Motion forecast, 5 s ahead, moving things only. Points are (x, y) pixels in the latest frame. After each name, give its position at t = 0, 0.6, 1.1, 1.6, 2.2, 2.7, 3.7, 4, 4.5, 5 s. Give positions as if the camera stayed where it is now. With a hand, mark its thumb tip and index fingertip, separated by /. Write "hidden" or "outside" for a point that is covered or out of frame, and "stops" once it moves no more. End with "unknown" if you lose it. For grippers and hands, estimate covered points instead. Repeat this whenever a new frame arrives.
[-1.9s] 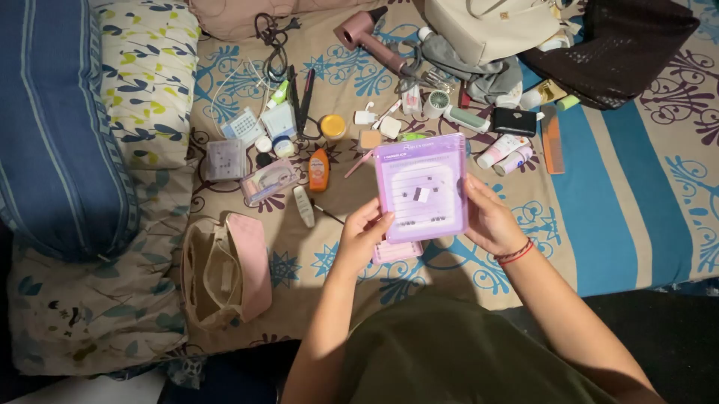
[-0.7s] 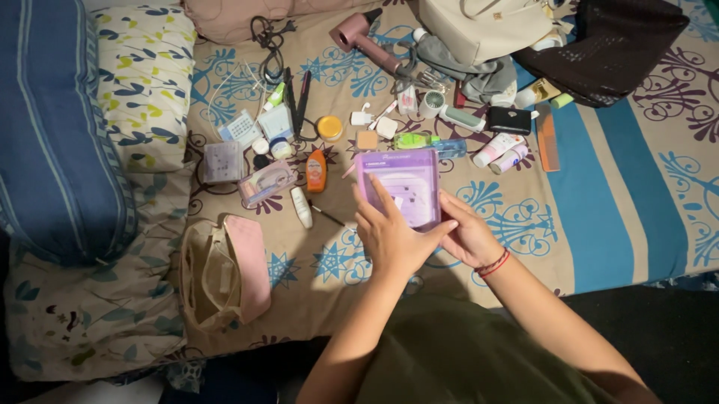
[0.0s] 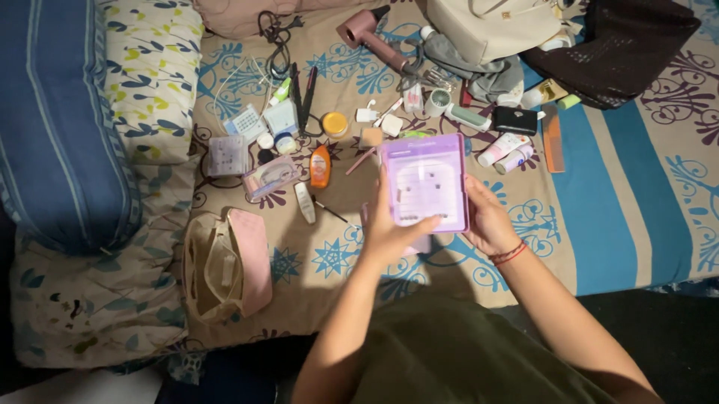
purple eyelash case with clear lid: (425, 185) (424, 200) (419, 196) (408, 195) (400, 201) (414, 189) (394, 234) stops
left hand: (445, 218)/(387, 162) (307, 253)/(371, 185) (314, 247)/(367, 181) (400, 228)/(369, 182) (445, 231)/(368, 187) (406, 214)/(366, 179) (374, 247)/(368, 232) (377, 247)/(371, 232) (376, 247)/(371, 232) (375, 220)/(355, 201)
right hand: (464, 182)/(448, 170) (464, 194)/(448, 179) (461, 194)/(445, 177) (447, 193)/(432, 179) (436, 200)/(423, 186) (443, 185)/(432, 174) (413, 229)/(415, 221) (415, 232)/(416, 223) (414, 235)/(415, 225) (426, 212)/(431, 193)

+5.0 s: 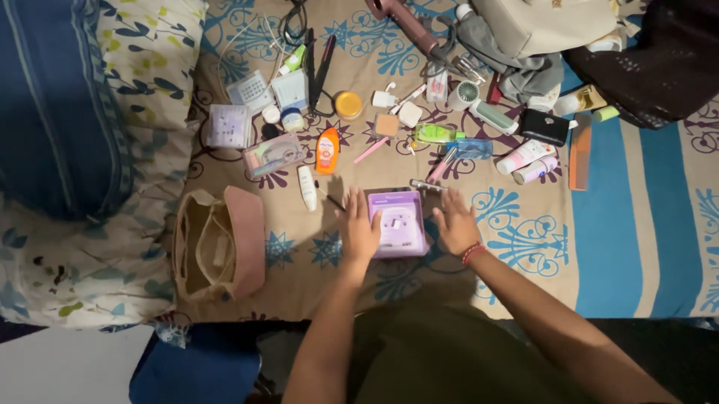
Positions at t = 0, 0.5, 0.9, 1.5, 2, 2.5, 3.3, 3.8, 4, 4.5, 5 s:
clear square eyelash case with lavender card: (229, 126) (229, 126) (229, 126) (229, 126) (229, 126) (229, 126) (235, 137) (247, 138) (267, 145) (336, 221) (338, 212)
left hand: (380, 211)/(361, 189) (401, 201)/(380, 178) (401, 211)/(379, 188) (386, 211)/(365, 188) (310, 207)/(288, 185) (233, 177)/(213, 160) (227, 157)/(202, 145) (228, 160)/(205, 149) (253, 165)/(227, 151) (322, 218)/(304, 196) (321, 220)/(307, 205)
right hand: (434, 209)/(443, 190) (450, 202)/(465, 173) (455, 206)/(468, 179) (444, 206)/(458, 177) (378, 198)/(390, 169) (278, 170)/(280, 131) (257, 175)/(250, 117) (276, 176)/(263, 117) (283, 182)/(292, 124) (340, 254)/(362, 207) (328, 242)/(369, 202)

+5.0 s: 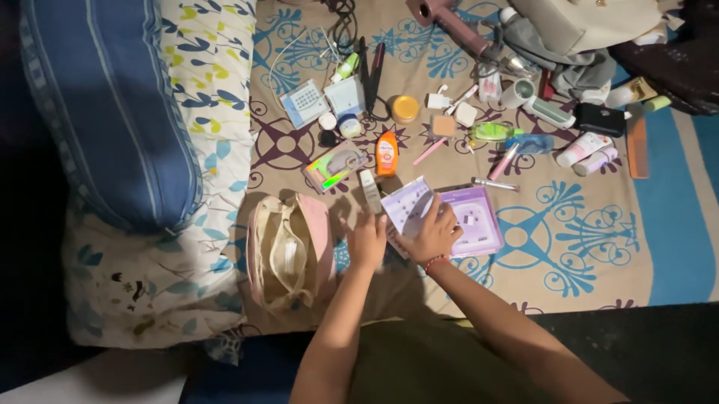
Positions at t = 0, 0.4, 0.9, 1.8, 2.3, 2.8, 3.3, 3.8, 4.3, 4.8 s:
clear square eyelash case with lavender card: (411, 206) (447, 186) (503, 187) (513, 193) (512, 195) (504, 196) (509, 196) (504, 199) (507, 203) (508, 206)
left hand: (386, 217)/(368, 204) (427, 192)/(416, 178) (461, 186)/(447, 170) (465, 198)/(453, 177) (466, 197)/(453, 178) (455, 199)/(443, 180) (466, 200)/(450, 180) (459, 201)/(445, 184) (463, 205)/(448, 186) (462, 209)/(447, 188)
right hand: (394, 239)/(438, 195) (422, 218)/(481, 178) (536, 192)/(536, 168) (538, 201)/(542, 172) (537, 202)/(541, 172) (530, 206)/(536, 174) (534, 203)/(538, 173) (531, 207)/(534, 175) stops

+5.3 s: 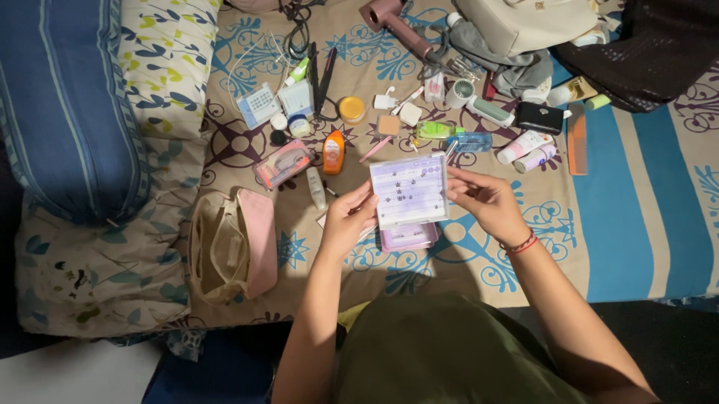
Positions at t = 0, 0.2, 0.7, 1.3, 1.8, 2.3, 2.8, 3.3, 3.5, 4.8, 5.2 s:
clear square eyelash case with lavender card: (410, 191) (410, 188) (415, 181) (416, 178) (417, 178) (417, 181) (416, 184) (417, 184) (416, 184) (415, 184) (417, 176)
left hand: (379, 196)/(371, 178) (378, 194)/(371, 177) (384, 187)/(377, 170) (386, 184)/(378, 167) (386, 184)/(378, 167) (387, 188)/(379, 170) (386, 192)/(377, 174) (387, 192)/(378, 174) (385, 193)/(376, 175) (385, 192)/(376, 174) (404, 191)/(389, 172)
right hand: (444, 197)/(444, 165) (444, 196)/(444, 165) (447, 186)/(449, 157) (449, 184)/(450, 154) (450, 183)/(452, 152) (452, 187)/(454, 156) (450, 189)/(450, 157) (452, 190)/(454, 157) (450, 190)/(452, 158) (446, 190)/(448, 160) (419, 204)/(430, 162)

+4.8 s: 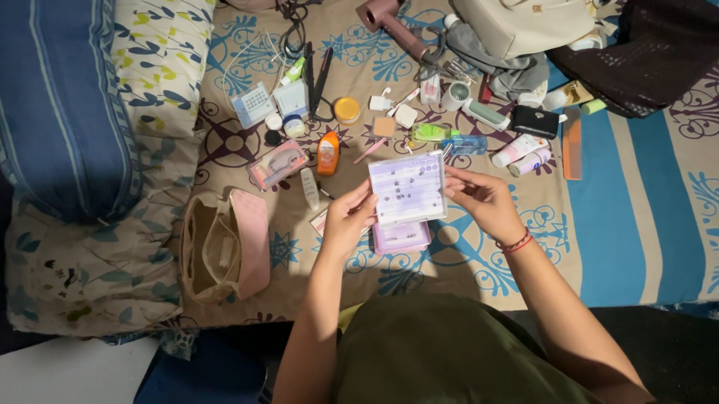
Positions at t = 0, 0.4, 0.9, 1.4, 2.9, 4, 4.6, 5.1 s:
clear square eyelash case with lavender card: (408, 187) (409, 179) (426, 177) (434, 178) (429, 173) (430, 190) stops
left hand: (378, 195)/(369, 177) (396, 194)/(382, 175) (428, 201)/(427, 179) (401, 201)/(386, 171) (434, 210)/(440, 184) (395, 210)/(383, 176) (393, 200)/(381, 175) (393, 209)/(383, 179)
right hand: (438, 194)/(441, 164) (411, 208)/(422, 166) (431, 182)/(418, 171) (464, 172)/(438, 163) (438, 184)/(426, 160) (468, 178)/(468, 137) (464, 177)/(457, 152) (464, 186)/(451, 164)

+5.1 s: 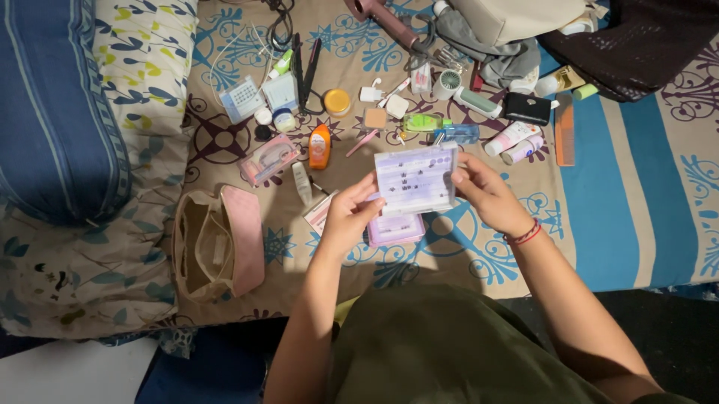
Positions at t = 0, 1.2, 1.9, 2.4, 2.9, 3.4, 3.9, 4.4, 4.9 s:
clear square eyelash case with lavender card: (416, 182) (394, 201) (391, 209) (391, 208) (390, 201) stops
clear eyelash case with pale pink card: (326, 217) (326, 217) (326, 217) (326, 217) (326, 217) (326, 217) (320, 209) (352, 183) (410, 175)
left hand: (384, 200)/(374, 170) (375, 208)/(369, 199) (371, 220)/(367, 210) (371, 218)/(367, 207) (370, 222)/(349, 200) (344, 267)/(315, 215) (340, 252)/(310, 206) (351, 227)/(331, 170) (394, 219)/(373, 146)
right hand: (454, 175)/(442, 152) (416, 199)/(416, 191) (409, 207)/(416, 188) (409, 215)/(412, 191) (399, 220)/(395, 191) (356, 237)/(345, 196) (349, 236)/(344, 192) (389, 172)/(387, 163) (441, 174)/(439, 162)

